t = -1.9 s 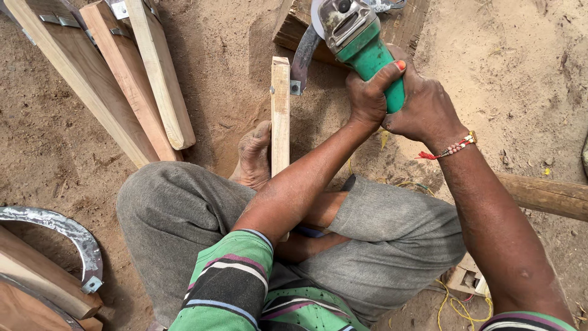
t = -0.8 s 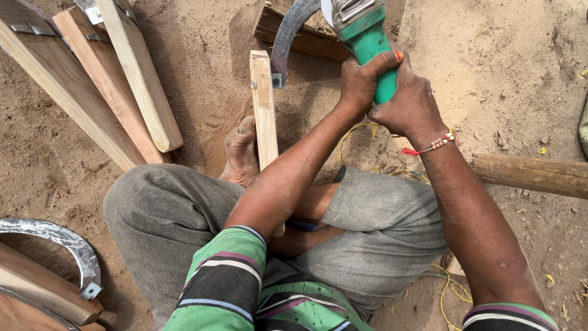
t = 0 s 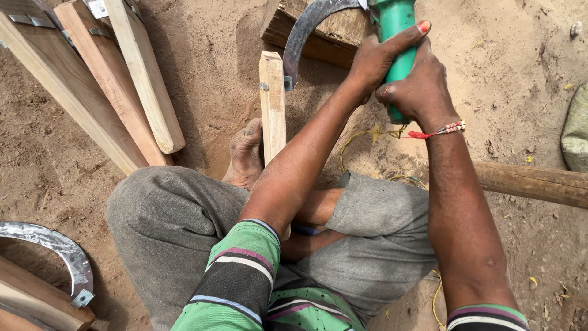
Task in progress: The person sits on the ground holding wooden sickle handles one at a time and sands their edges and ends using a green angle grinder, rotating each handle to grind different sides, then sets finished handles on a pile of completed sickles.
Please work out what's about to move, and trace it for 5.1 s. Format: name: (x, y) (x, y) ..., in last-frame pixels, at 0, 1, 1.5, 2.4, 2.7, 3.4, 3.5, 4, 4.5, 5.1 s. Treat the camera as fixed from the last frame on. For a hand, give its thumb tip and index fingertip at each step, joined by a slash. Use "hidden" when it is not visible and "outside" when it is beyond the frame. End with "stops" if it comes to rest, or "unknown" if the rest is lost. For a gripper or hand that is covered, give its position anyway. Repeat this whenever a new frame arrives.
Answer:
green angle grinder: (395, 20) (401, 39) (399, 42) (401, 37) (378, 28) (351, 35) (343, 48) (345, 54) (352, 36) (393, 62)
left hand: (419, 33)/(410, 50) (420, 59)/(414, 70) (418, 62)/(414, 72) (420, 58)/(416, 68) (406, 46)/(402, 57) (378, 53)/(376, 59) (374, 58)/(371, 63) (367, 67)/(364, 71) (374, 58)/(369, 66) (384, 104)/(355, 86)
right hand: (381, 92)/(412, 43) (384, 109)/(417, 66) (383, 110)/(415, 69) (381, 107)/(414, 70) (376, 102)/(401, 62) (368, 93)/(378, 43) (365, 99)/(371, 49) (358, 110)/(371, 68) (356, 107)/(374, 73) (367, 102)/(370, 82)

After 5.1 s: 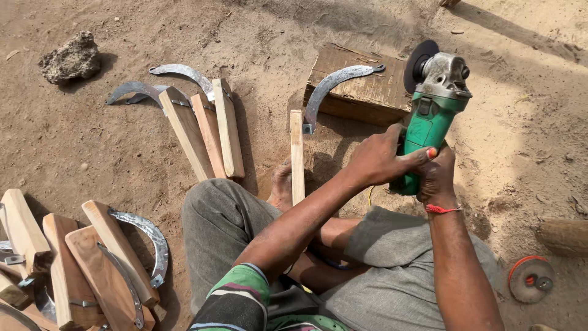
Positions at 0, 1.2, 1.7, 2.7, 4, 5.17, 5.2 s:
green angle grinder: (432, 118) outside (438, 92) (404, 113) (403, 113) (367, 125) (369, 120)
sickle with wooden handle: (297, 147) (318, 126) (333, 125) (328, 142) (333, 168) (303, 157) (303, 157)
left hand: (423, 154)/(397, 142) (312, 118)/(347, 116) (328, 173)/(329, 161) (320, 194)/(322, 200) (349, 223)/(333, 197) (285, 209)/(298, 224) (285, 208)/(299, 224)
right hand: (410, 155)/(414, 139) (538, 65)/(559, 33) (419, 132)/(429, 112) (394, 157)/(411, 125) (386, 155)/(407, 132) (369, 170)/(383, 133) (368, 169)/(383, 132)

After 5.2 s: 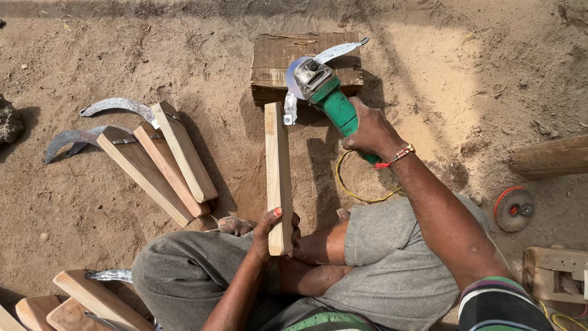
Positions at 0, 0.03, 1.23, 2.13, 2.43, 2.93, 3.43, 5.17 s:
green angle grinder: (332, 102) (332, 97) (337, 94) (340, 97) (334, 100) (407, 67) (340, 88) (377, 75)
sickle with wooden handle: (277, 154) (276, 154) (291, 159) (303, 166) (303, 167) (256, 153) (201, 99) (249, 82)
left hand: (276, 209)/(293, 219) (275, 209)/(293, 219) (305, 211)/(331, 225) (323, 217)/(351, 226) (322, 219)/(346, 226) (203, 204)/(259, 179) (122, 104)/(90, 86) (196, 38)/(103, 18)
right hand: (345, 146)/(349, 105) (344, 145)/(349, 105) (344, 137)/(352, 105) (347, 132)/(362, 102) (342, 135)/(355, 106) (386, 101)/(391, 84) (345, 126)/(339, 105) (369, 113)/(378, 88)

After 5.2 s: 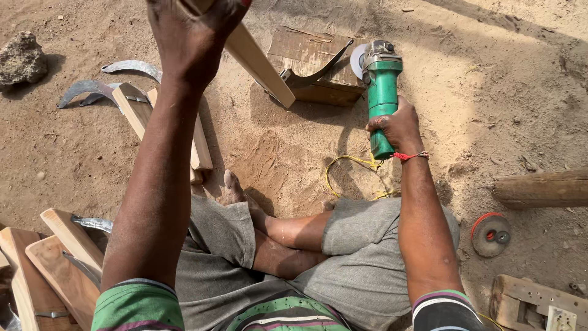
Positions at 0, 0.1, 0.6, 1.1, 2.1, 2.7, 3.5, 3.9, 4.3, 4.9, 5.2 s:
green angle grinder: (382, 90) (378, 92) (368, 103) (371, 89) (397, 73) (398, 98) (379, 85) (375, 81) (387, 78) (395, 83) (381, 79)
sickle with wooden handle: (260, 68) (230, 81) (285, 117) (302, 108) (322, 103) (312, 108) (303, 111) (297, 107) (299, 103) (300, 106) (295, 109)
left hand: (219, 17)/outside (173, 39)/(104, 32) (206, 119)/(200, 135) (232, 104)/(223, 129) (255, 125)/(265, 148) (239, 134)/(251, 147) (228, 131)/(243, 143) (231, 122)/(235, 127) (235, 118)/(239, 121) (240, 123)/(237, 133) (231, 124)/(238, 132)
right hand: (369, 125)/(381, 103) (365, 125)/(374, 105) (363, 141)/(377, 108) (373, 123)/(386, 89) (396, 113)/(408, 81) (399, 133)/(413, 100) (389, 119)/(395, 88) (383, 119)/(392, 86) (390, 121)/(403, 91) (395, 129)/(409, 99) (383, 123)/(396, 97)

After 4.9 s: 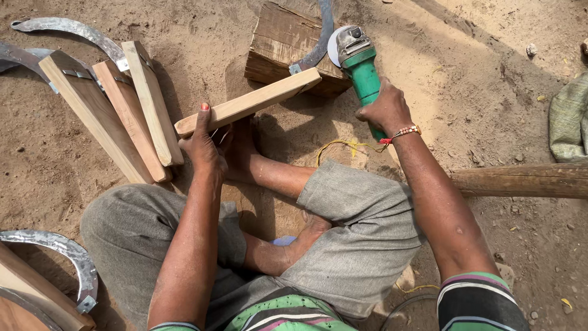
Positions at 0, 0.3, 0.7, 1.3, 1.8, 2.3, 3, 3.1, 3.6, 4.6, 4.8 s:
green angle grinder: (363, 74) (351, 69) (342, 64) (331, 55) (339, 78) (337, 82) (351, 63) (351, 71) (363, 56) (355, 69) (352, 73)
sickle with wooden handle: (273, 93) (269, 95) (266, 94) (264, 99) (264, 100) (261, 96) (274, 97) stops
left hand: (205, 108)/(198, 118) (194, 109)/(199, 118) (198, 114)/(188, 117) (192, 125)/(182, 128) (195, 126)/(189, 129) (188, 120)/(185, 123) (348, 90)/(350, 107) (371, 79)/(367, 100) (388, 62)/(382, 81) (387, 70)/(377, 86) (389, 71)/(380, 86)
right hand: (362, 119)/(375, 90) (351, 113)/(364, 88) (344, 111)/(355, 84) (335, 100)/(347, 74) (348, 117)/(359, 92) (343, 125)/(352, 100) (351, 107)/(367, 80) (360, 113)/(371, 76) (367, 117)/(381, 69) (359, 121)/(375, 76) (359, 123)/(373, 77)

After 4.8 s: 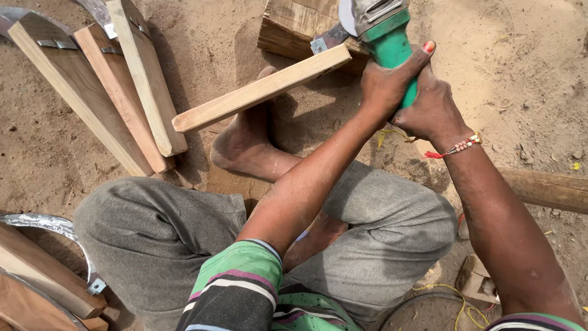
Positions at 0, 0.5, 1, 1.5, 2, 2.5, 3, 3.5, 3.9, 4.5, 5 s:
green angle grinder: (390, 44) (392, 40) (390, 31) (389, 38) (377, 53) (376, 29) (351, 9) (375, 37) (389, 56) (479, 40) outside
sickle with wooden handle: (292, 76) (292, 76) (292, 76) (292, 76) (292, 76) (292, 76) (292, 76) (292, 76) (292, 76) (296, 90) (260, 102)
left hand: (437, 46)/(421, 61) (426, 43)/(411, 67) (425, 17)/(411, 41) (428, 42)/(412, 64) (415, 49)/(404, 69) (411, 35)/(401, 53) outside/(383, 14) (411, 44)/(396, 59) (404, 88)/(384, 59) (256, 33)/(253, 30) outside
right hand: (389, 105)/(414, 50) (397, 104)/(417, 54) (397, 90)/(418, 52) (396, 100)/(415, 62) (393, 105)/(409, 71) (389, 97)/(406, 66) (373, 78)/(385, 44) (384, 95)/(396, 73) (370, 104)/(384, 80) (414, 79)/(435, 47) (485, 24)/outside

